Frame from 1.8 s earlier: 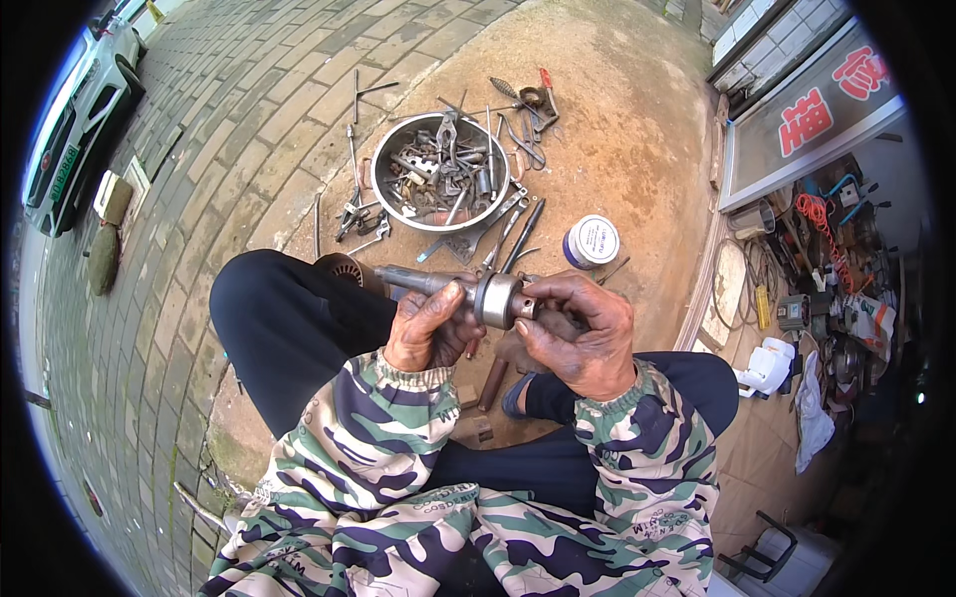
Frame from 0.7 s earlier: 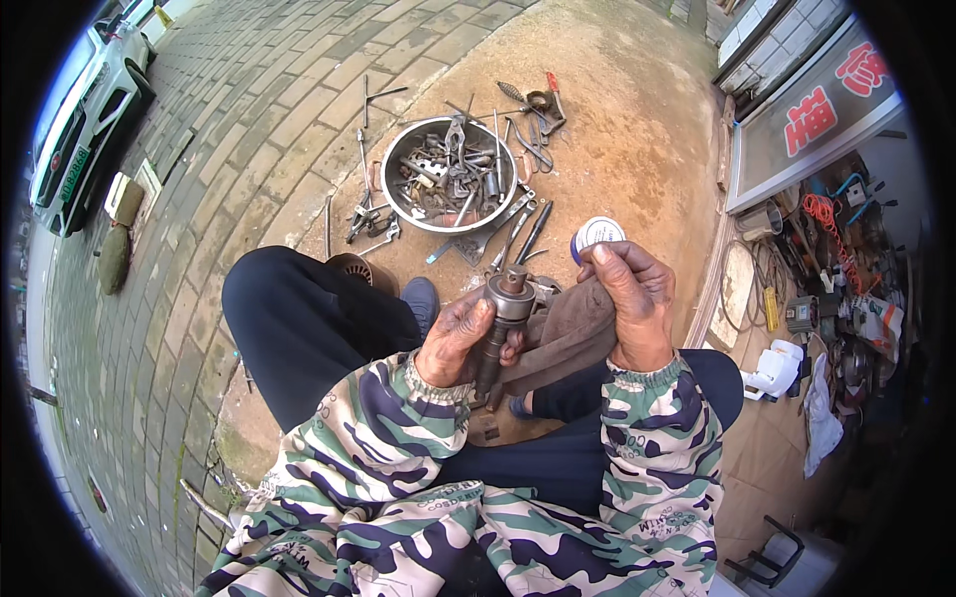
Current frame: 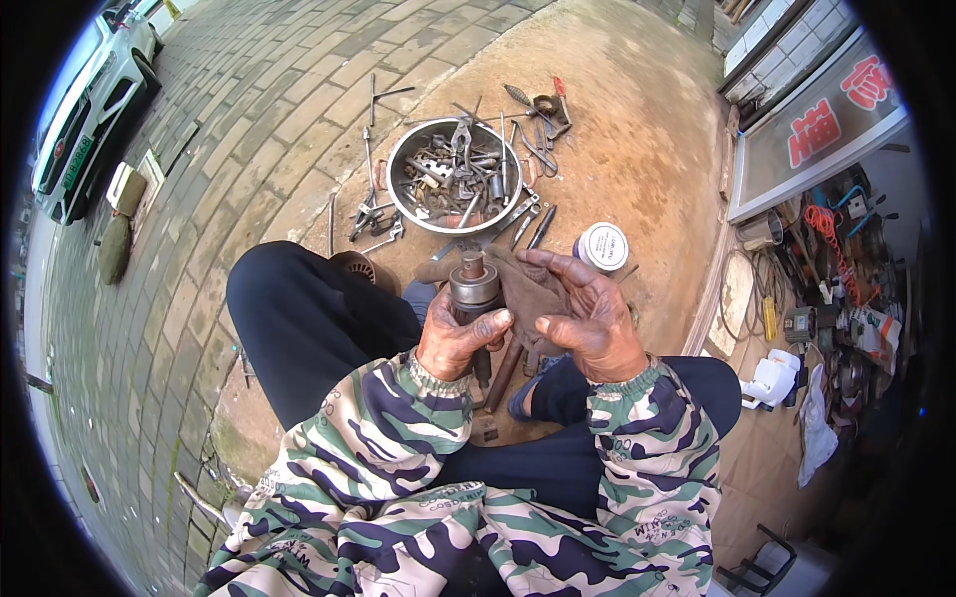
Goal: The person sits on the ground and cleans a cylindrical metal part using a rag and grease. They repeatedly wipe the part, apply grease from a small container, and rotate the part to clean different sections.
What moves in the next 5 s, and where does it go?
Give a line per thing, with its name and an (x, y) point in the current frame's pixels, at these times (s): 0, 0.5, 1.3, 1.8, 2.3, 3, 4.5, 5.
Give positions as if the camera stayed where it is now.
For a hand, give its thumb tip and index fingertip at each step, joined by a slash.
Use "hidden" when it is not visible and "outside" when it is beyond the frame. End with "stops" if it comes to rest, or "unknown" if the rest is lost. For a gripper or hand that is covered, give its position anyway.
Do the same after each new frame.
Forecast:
metal shaft with bearing: (475, 296) (424, 288) (418, 224) (441, 97) (505, 154) (536, 147) (543, 249) (552, 240)
dirty brown rag: (530, 296) (513, 294) (499, 292) (556, 167) (611, 208) (631, 172) (564, 229) (547, 296)
left hand: (506, 311)/(495, 294) (470, 294)/(452, 275) (474, 241)/(458, 219) (481, 121)/(477, 100) (543, 194)/(530, 175) (582, 194)/(581, 184) (546, 287)/(564, 259) (521, 240)/(535, 210)
right hand: (542, 318)/(534, 274) (560, 290)/(567, 280) (532, 313)/(532, 306) (609, 200)/(625, 194) (632, 153)/(648, 137) (687, 171)/(688, 168) (578, 277)/(575, 252) (575, 237)/(579, 223)

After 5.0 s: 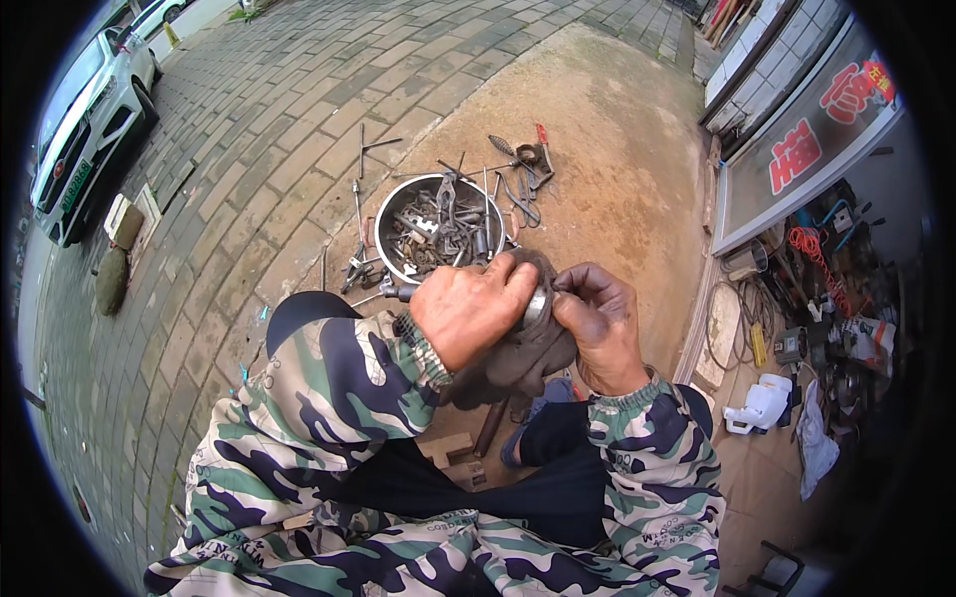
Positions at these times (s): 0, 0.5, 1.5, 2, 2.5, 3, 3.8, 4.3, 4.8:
metal shaft with bearing: (529, 306) (499, 362) (507, 299) (499, 292) (495, 278) (504, 277) (516, 319) (518, 334) (514, 345)
dirty brown rag: (523, 358) (548, 319) (525, 344) (575, 341) (582, 321) (577, 332) (546, 305) (557, 346) (561, 360)
left hand: (501, 305)/(513, 278) (490, 421)/(524, 383) (509, 320)/(520, 288) (523, 337)/(514, 320) (534, 312)/(513, 305) (533, 315)/(520, 293) (523, 350)/(536, 307) (504, 362)/(527, 321) (502, 382)/(529, 354)
right hand: (549, 304)/(553, 290) (528, 374)/(527, 360) (547, 300)/(556, 304) (634, 283)/(632, 280) (627, 276)/(619, 276) (618, 275)/(610, 277) (553, 333)/(545, 313) (554, 350)/(554, 323) (551, 365)/(544, 343)

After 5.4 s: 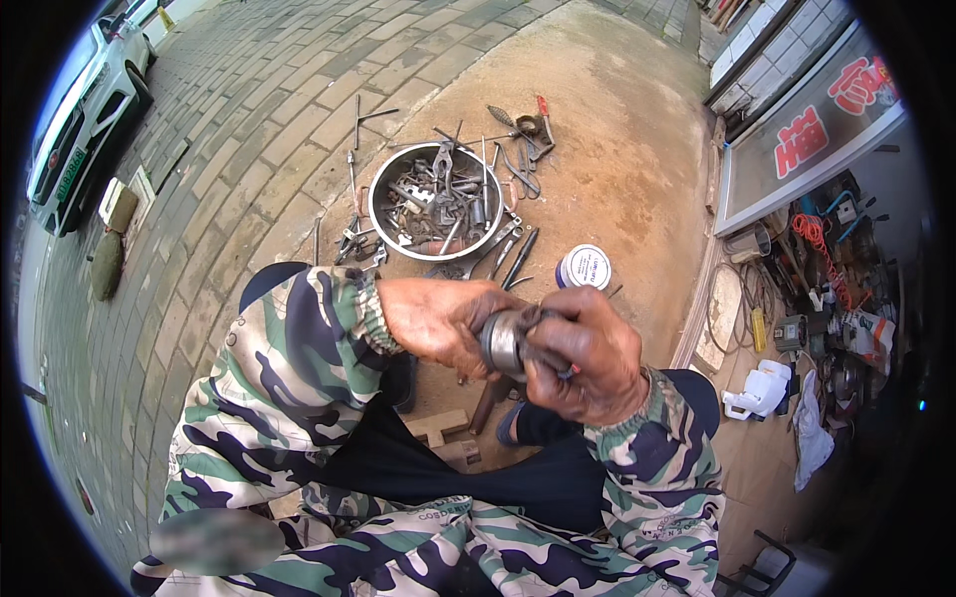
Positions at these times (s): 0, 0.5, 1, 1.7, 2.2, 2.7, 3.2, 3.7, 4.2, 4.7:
metal shaft with bearing: (502, 342) (498, 264) (457, 224) (461, 226) (471, 233) (482, 235) (487, 241) (515, 285) stops
dirty brown rag: (547, 352) (572, 312) (554, 327) (534, 329) (524, 338) (530, 329) (527, 332) (539, 336) stops
left hand: (492, 384)/(534, 357) (522, 310)/(520, 281) (498, 244)/(493, 235) (498, 249)/(487, 236) (493, 259)/(483, 230) (490, 263)/(486, 218) (488, 271)/(485, 219) (489, 312)/(520, 249) (483, 312)/(522, 250) (478, 309)/(523, 251)
right hand: (530, 350)/(533, 328) (637, 239)/(622, 245) (572, 268)/(568, 270) (550, 286)/(554, 282) (549, 289)/(553, 285) (544, 295)/(548, 286) (550, 287)/(558, 273) (545, 301)/(547, 264) (553, 301)/(554, 278) (552, 303)/(555, 277)

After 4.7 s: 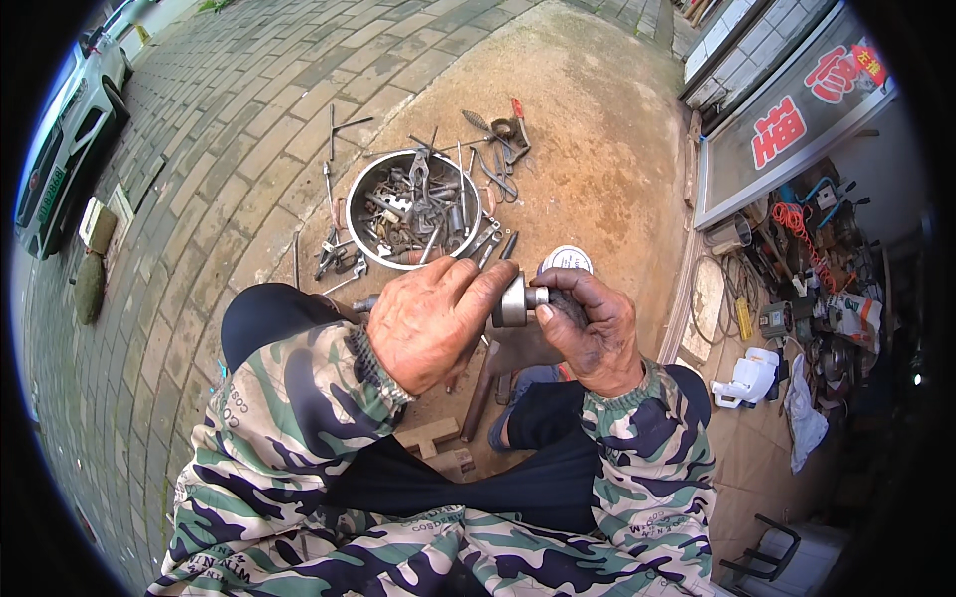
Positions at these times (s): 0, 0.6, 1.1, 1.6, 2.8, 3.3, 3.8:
metal shaft with bearing: (505, 300) (496, 309) (501, 318) (508, 309) (494, 305) (506, 329) (507, 327)
dirty brown rag: (529, 343) (527, 349) (529, 356) (538, 348) (533, 348) (553, 344) (556, 340)
left hand: (464, 322)/(507, 262) (474, 333)/(507, 281) (495, 352)/(512, 322) (507, 334)/(510, 299) (478, 319)/(506, 321) (505, 347)/(516, 303) (507, 348)/(517, 297)
right hand: (538, 313)/(540, 286) (548, 309)/(537, 292) (544, 320)/(534, 294) (548, 302)/(538, 283) (542, 314)/(527, 276) (520, 364)/(508, 294) (517, 360)/(510, 292)

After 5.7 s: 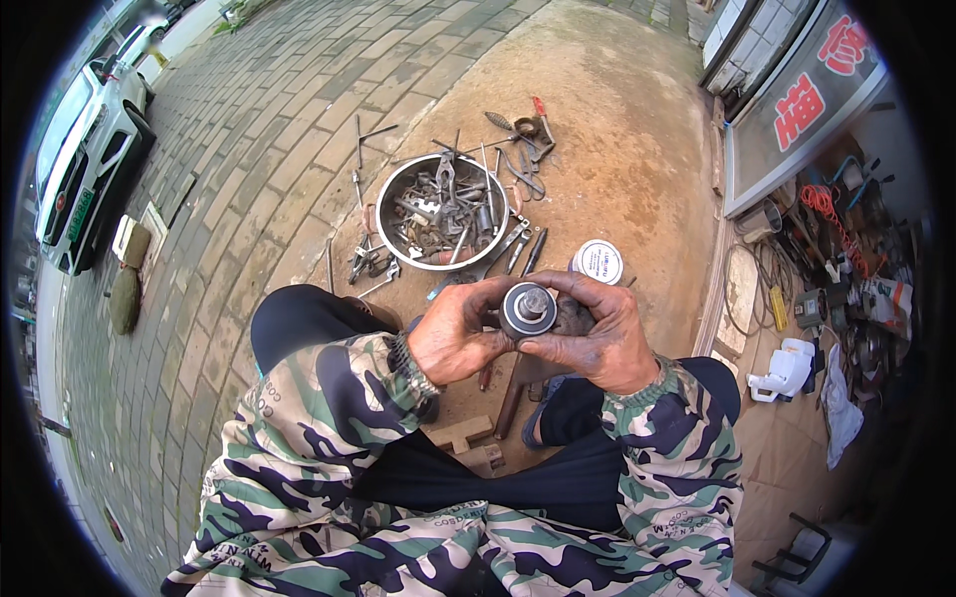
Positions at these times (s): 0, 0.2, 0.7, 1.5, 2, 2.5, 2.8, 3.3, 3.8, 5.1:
metal shaft with bearing: (527, 312) (529, 307) (524, 303) (528, 303) (522, 305) (537, 291) (516, 309) (523, 305) (534, 304) (543, 279)
dirty brown rag: (565, 322) (561, 324) (555, 327) (554, 331) (560, 324) (550, 352) (555, 348) (553, 349) (552, 352) (560, 345)
left hand: (525, 341)/(531, 298) (532, 342)/(535, 309) (528, 333)/(534, 293) (526, 320)/(534, 274) (533, 324)/(539, 275) (546, 324)/(547, 289) (535, 304)/(539, 318) (539, 302)/(546, 318) (552, 318)/(545, 325) (525, 311)/(546, 265)
right hand: (527, 346)/(526, 283) (531, 337)/(532, 281) (530, 337)/(529, 279) (529, 336)/(527, 274) (522, 335)/(528, 274) (544, 307)/(543, 266) (559, 279)/(539, 290) (552, 290)/(537, 296) (556, 291)/(551, 292) (614, 242)/(563, 252)

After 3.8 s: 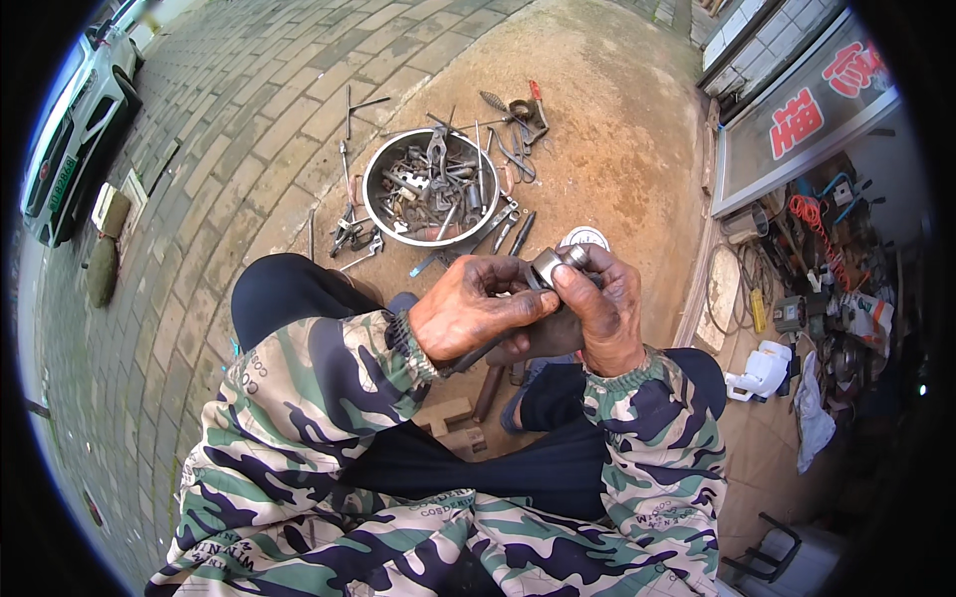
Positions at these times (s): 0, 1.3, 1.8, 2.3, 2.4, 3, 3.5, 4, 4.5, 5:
metal shaft with bearing: (535, 284) (546, 259) (511, 231) (519, 231) (529, 231) (531, 227) (529, 236) (509, 261) (505, 268) (501, 301)
dirty brown rag: (551, 334) (558, 328) (526, 343) (531, 347) (524, 348) (525, 352) (511, 358) (524, 350) (516, 358) (544, 338)
left hand: (555, 299)/(543, 306) (531, 289)/(551, 244) (498, 215)/(520, 240) (509, 230)/(529, 232) (521, 254)/(542, 223) (524, 260)/(549, 196) (535, 278)/(535, 211) (531, 322)/(543, 242) (530, 316)/(540, 247) (545, 327)/(543, 245)
right hand: (560, 271)/(552, 273) (618, 227)/(566, 233) (587, 248)/(543, 264) (547, 290)/(525, 281) (558, 287)/(526, 273) (583, 292)/(520, 283) (544, 315)/(525, 260) (517, 317)/(551, 263) (510, 314)/(548, 249) (514, 316)/(554, 258)

